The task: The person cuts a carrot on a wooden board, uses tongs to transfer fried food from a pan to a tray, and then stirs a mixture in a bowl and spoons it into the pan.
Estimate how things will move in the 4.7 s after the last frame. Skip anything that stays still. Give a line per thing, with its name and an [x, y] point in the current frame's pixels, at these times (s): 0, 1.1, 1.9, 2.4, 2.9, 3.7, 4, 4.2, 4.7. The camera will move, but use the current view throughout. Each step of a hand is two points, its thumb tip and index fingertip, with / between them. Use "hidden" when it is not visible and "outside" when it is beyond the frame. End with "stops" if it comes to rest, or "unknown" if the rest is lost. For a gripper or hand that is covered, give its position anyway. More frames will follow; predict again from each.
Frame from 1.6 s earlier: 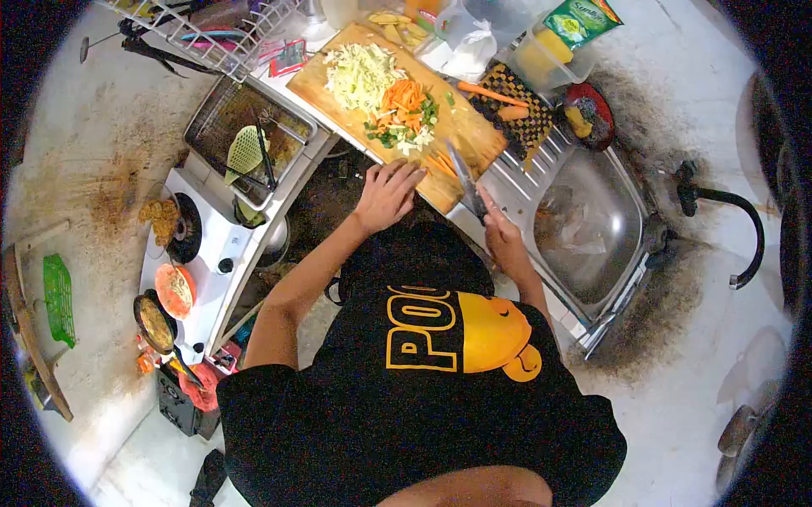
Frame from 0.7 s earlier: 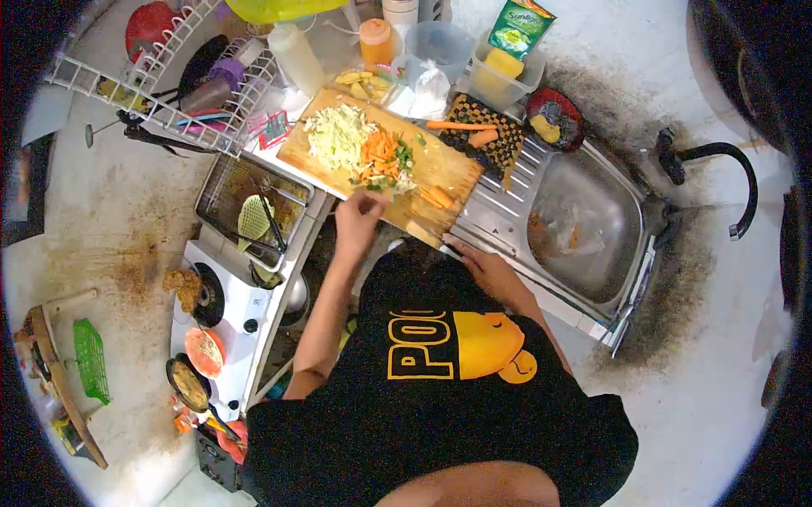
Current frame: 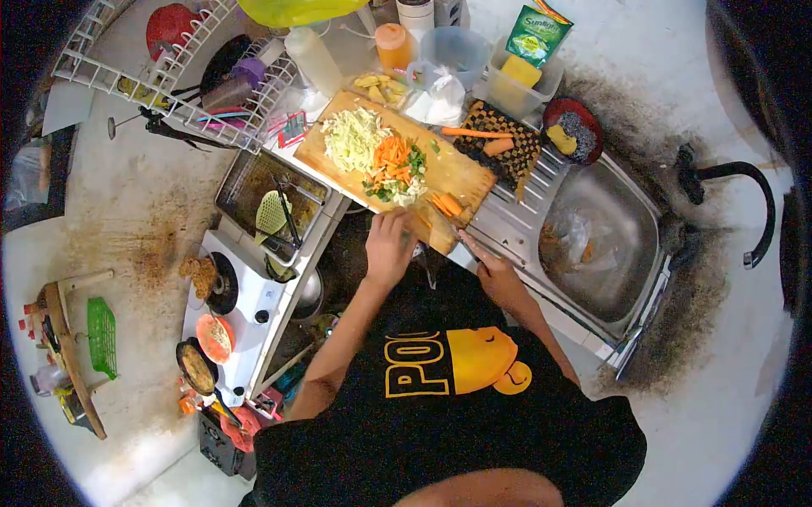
kitchen knife: [453, 237] [447, 238] [448, 246] [466, 238] [486, 238] [457, 229] [453, 223] [453, 221] [442, 233]
thin carrot slice: hidden hidden hidden hidden hidden [403, 196] [404, 206] [408, 209] [420, 214]
left hand: [413, 235]/[410, 212] [405, 236]/[422, 220] [405, 239]/[423, 220] [410, 242]/[422, 216] [445, 212]/[447, 205] [406, 200]/[403, 184] [409, 207]/[402, 193] [399, 219]/[397, 203] [416, 224]/[409, 205]
right hand: [479, 269]/[466, 233] [472, 275]/[457, 241] [482, 291]/[465, 257] [478, 271]/[477, 240] [493, 274]/[497, 245] [468, 260]/[463, 228] [468, 253]/[460, 222] [469, 252]/[464, 224] [460, 264]/[452, 234]

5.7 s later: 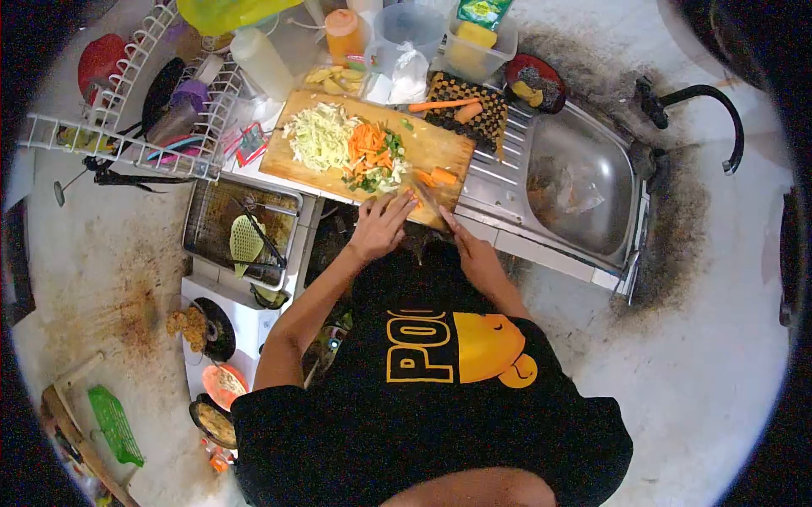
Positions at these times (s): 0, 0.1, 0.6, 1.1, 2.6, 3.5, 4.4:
kitchen knife: [436, 208] [433, 209] [430, 215] [429, 211] [436, 215] [429, 206] [457, 205]
left hand: [399, 229]/[414, 200] [398, 227]/[413, 200] [396, 224]/[414, 200] [399, 225]/[416, 200] [397, 229]/[414, 200] [396, 227]/[415, 200] [439, 222]/[459, 193]
right hand: [458, 239]/[448, 211] [456, 242]/[444, 215] [450, 259]/[441, 221] [448, 241]/[445, 213] [459, 249]/[448, 218] [447, 238]/[438, 206] [481, 236]/[467, 218]

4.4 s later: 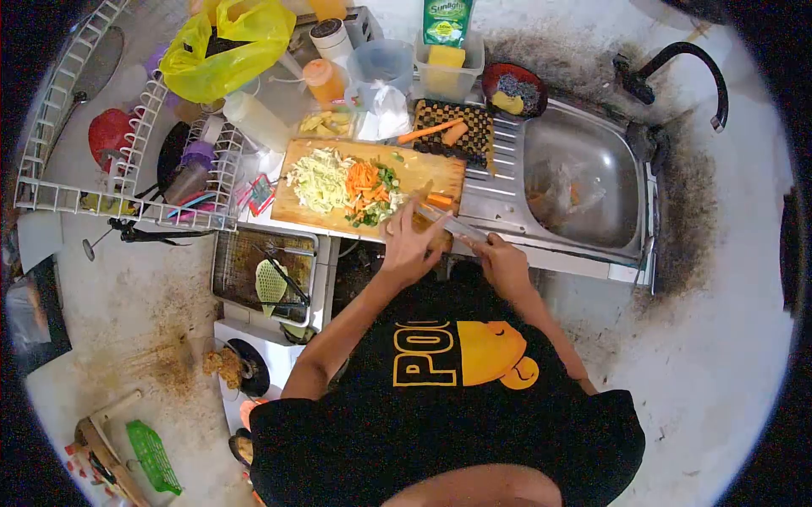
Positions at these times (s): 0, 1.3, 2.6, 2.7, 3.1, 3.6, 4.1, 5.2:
thick carrot chunk: [440, 199] [343, 217] [413, 227] stops
left hand: [438, 245]/[450, 214] [349, 222]/[342, 220] [411, 229]/[411, 235] [415, 224]/[414, 232] [416, 226]/[414, 231] [421, 242]/[414, 226] [422, 250]/[420, 225] [420, 253]/[419, 226]
right hand: [480, 252]/[463, 237] [490, 230]/[475, 215] [478, 247]/[453, 231] [483, 250]/[456, 231] [471, 239]/[449, 219] [485, 242]/[471, 226] [482, 248]/[461, 231] [471, 248]/[449, 226]

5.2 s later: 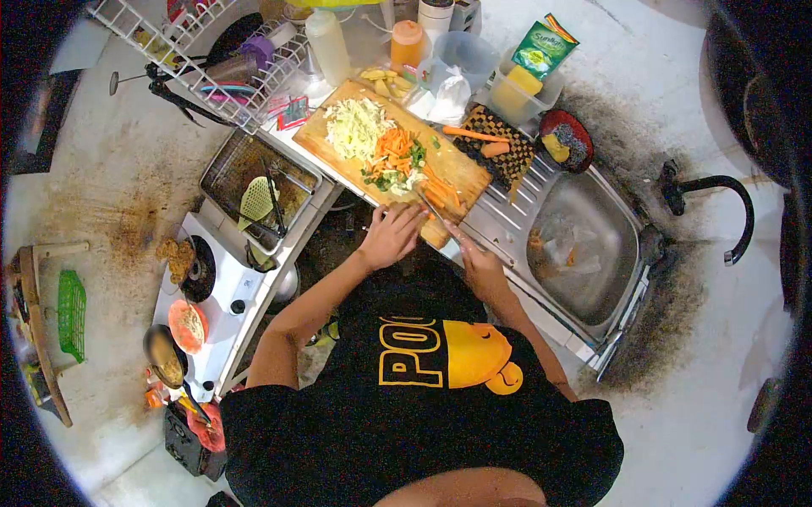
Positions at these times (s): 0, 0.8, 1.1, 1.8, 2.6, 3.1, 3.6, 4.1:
kitchen knife: [440, 219] [439, 222] [432, 217] [454, 211] [445, 203] [448, 198] [431, 200] [310, 251]
clear plastic cup: hidden hidden hidden hidden hidden [304, 88] [283, 100] [214, 312]
left hand: [413, 236]/[425, 211] [411, 235]/[426, 211] [404, 239]/[419, 211] [414, 217]/[418, 198] [414, 202]/[417, 189] [352, 141]/[345, 125] [285, 94]/[281, 92] [226, 327]/[222, 324]
right hand: [462, 255]/[452, 225] [464, 255]/[451, 225] [458, 246]/[443, 215] [470, 241]/[465, 212] [458, 234]/[458, 209] [456, 231]/[460, 204] [434, 233]/[448, 202] [331, 280]/[322, 248]

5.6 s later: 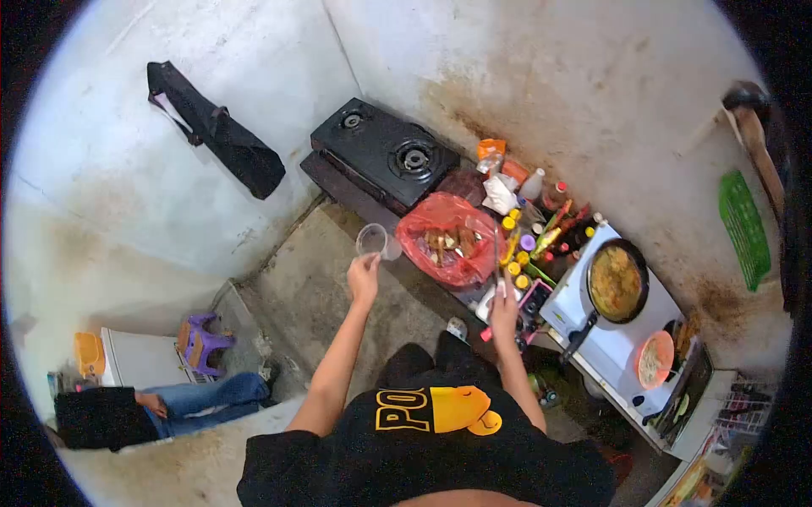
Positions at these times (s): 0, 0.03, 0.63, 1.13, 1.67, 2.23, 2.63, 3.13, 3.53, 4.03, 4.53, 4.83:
kitchen knife: [497, 264] [499, 259] [462, 247] [418, 205] [479, 294] [511, 501] outside outside outside outside outside outside
clear plastic cup: [374, 241] [372, 229] [369, 145] [367, 135] [367, 141] [367, 141] hidden hidden hidden hidden hidden hidden
left hand: [377, 257]/[373, 254] [374, 244]/[370, 242] [367, 149]/[365, 146] [370, 143]/[357, 129] [434, 278]/[448, 293] [489, 482]/[490, 480] outside outside outside outside outside outside
right hand: [499, 288]/[508, 270] [499, 274]/[508, 257] [446, 262]/[460, 262] [407, 216]/[428, 214] [441, 280]/[469, 308] [486, 485]/[500, 495] outside outside outside outside outside outside

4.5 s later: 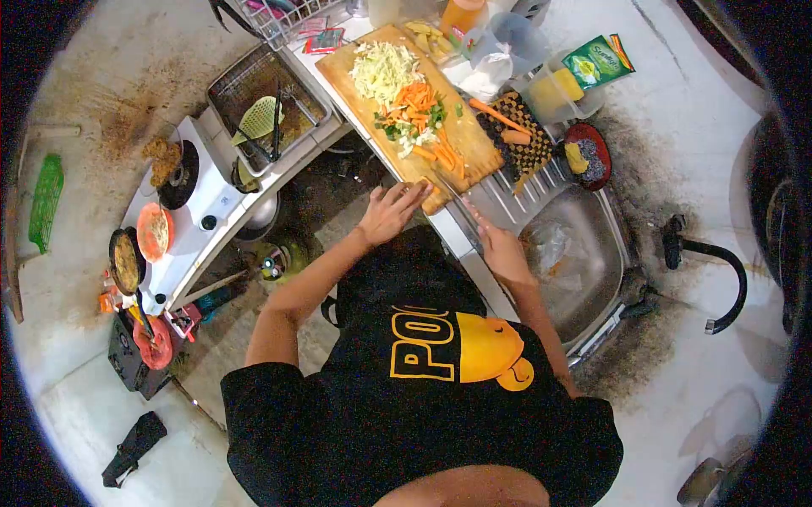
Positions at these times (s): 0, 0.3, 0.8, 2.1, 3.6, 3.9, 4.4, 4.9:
kitchen knife: [458, 200] [448, 194] [485, 184] [452, 194] [443, 191] [446, 195] [443, 192] [438, 182]
short carrot slice: [428, 185] [428, 184] [428, 154] [426, 176] stops
left hand: [407, 210]/[429, 188] [407, 212]/[430, 189] [424, 184]/[436, 171] [415, 203]/[430, 180] [409, 201]/[429, 179] stops
right hand: [484, 233]/[475, 207] [479, 227]/[464, 201] [499, 220]/[496, 194] [481, 228]/[467, 197] [474, 240]/[454, 197] [472, 245]/[461, 205] [463, 234]/[455, 199] [460, 216]/[449, 184]

